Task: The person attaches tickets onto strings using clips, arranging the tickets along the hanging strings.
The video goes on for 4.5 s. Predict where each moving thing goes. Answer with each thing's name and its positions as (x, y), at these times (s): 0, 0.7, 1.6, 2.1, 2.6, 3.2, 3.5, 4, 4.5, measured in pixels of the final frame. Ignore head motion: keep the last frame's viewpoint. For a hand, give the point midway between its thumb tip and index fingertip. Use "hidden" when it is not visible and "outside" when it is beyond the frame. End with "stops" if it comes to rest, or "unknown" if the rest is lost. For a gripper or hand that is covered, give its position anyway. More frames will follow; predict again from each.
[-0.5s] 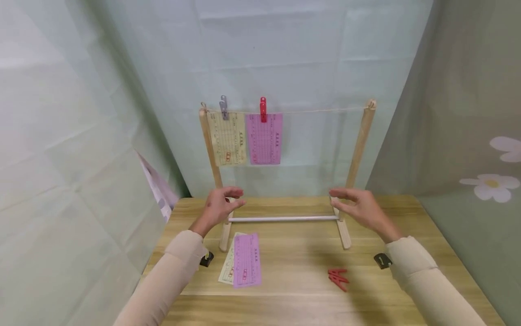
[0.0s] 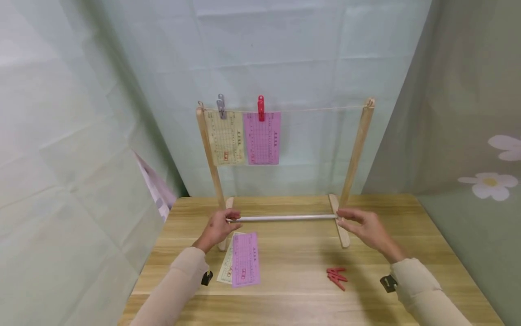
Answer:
pink ticket: (246, 259) (246, 259) (246, 259) (246, 259) (245, 257) (250, 256) (253, 254) (251, 246) (252, 238)
red clip: (335, 271) (335, 271) (335, 271) (335, 271) (335, 269) (335, 268) (334, 264) (336, 253) (341, 237)
left hand: (233, 220) (229, 234) (228, 238) (228, 238) (228, 237) (230, 236) (231, 233) (232, 228) (236, 219)
right hand: (330, 219) (336, 242) (337, 265) (333, 269) (333, 268) (333, 266) (332, 261) (333, 247) (335, 231)

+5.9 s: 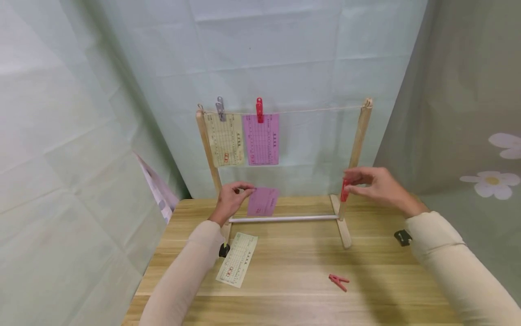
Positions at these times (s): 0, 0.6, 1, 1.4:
pink ticket: (262, 202) (274, 187) (280, 176) (285, 170)
red clip: (344, 190) (342, 174) (343, 159) (339, 149)
left hand: (245, 189) (252, 177) (257, 164) (262, 151)
right hand: (336, 183) (335, 166) (334, 151) (331, 142)

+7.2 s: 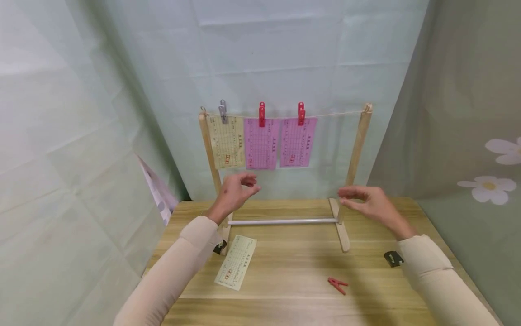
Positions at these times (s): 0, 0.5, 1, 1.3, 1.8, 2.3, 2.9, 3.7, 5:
pale yellow ticket: (236, 262) (236, 262) (236, 262) (236, 262) (238, 261) (238, 260) (239, 258) (238, 258) (256, 229)
red clip: (338, 284) (338, 284) (338, 284) (338, 284) (338, 284) (336, 282) (337, 278) (337, 268) (347, 229)
left hand: (250, 183) (238, 210) (229, 230) (227, 235) (227, 242) (227, 241) (228, 241) (227, 240) (245, 217)
right hand: (332, 199) (332, 232) (333, 255) (334, 268) (335, 283) (331, 287) (333, 282) (334, 270) (346, 228)

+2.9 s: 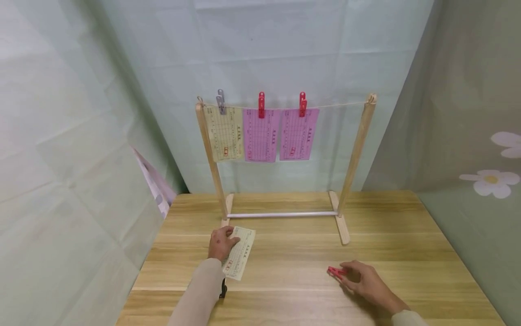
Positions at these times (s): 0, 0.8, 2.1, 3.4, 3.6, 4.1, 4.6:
pale yellow ticket: (238, 253) (238, 253) (255, 224) (273, 200) (279, 195) (292, 181) (308, 163)
red clip: (336, 273) (337, 262) (348, 224) (365, 175) (366, 168) (368, 150) (370, 130)
left hand: (227, 235) (226, 234) (244, 212) (258, 187) (262, 182) (273, 171) (285, 153)
right hand: (332, 276) (333, 264) (347, 223) (358, 167) (359, 161) (361, 145) (363, 124)

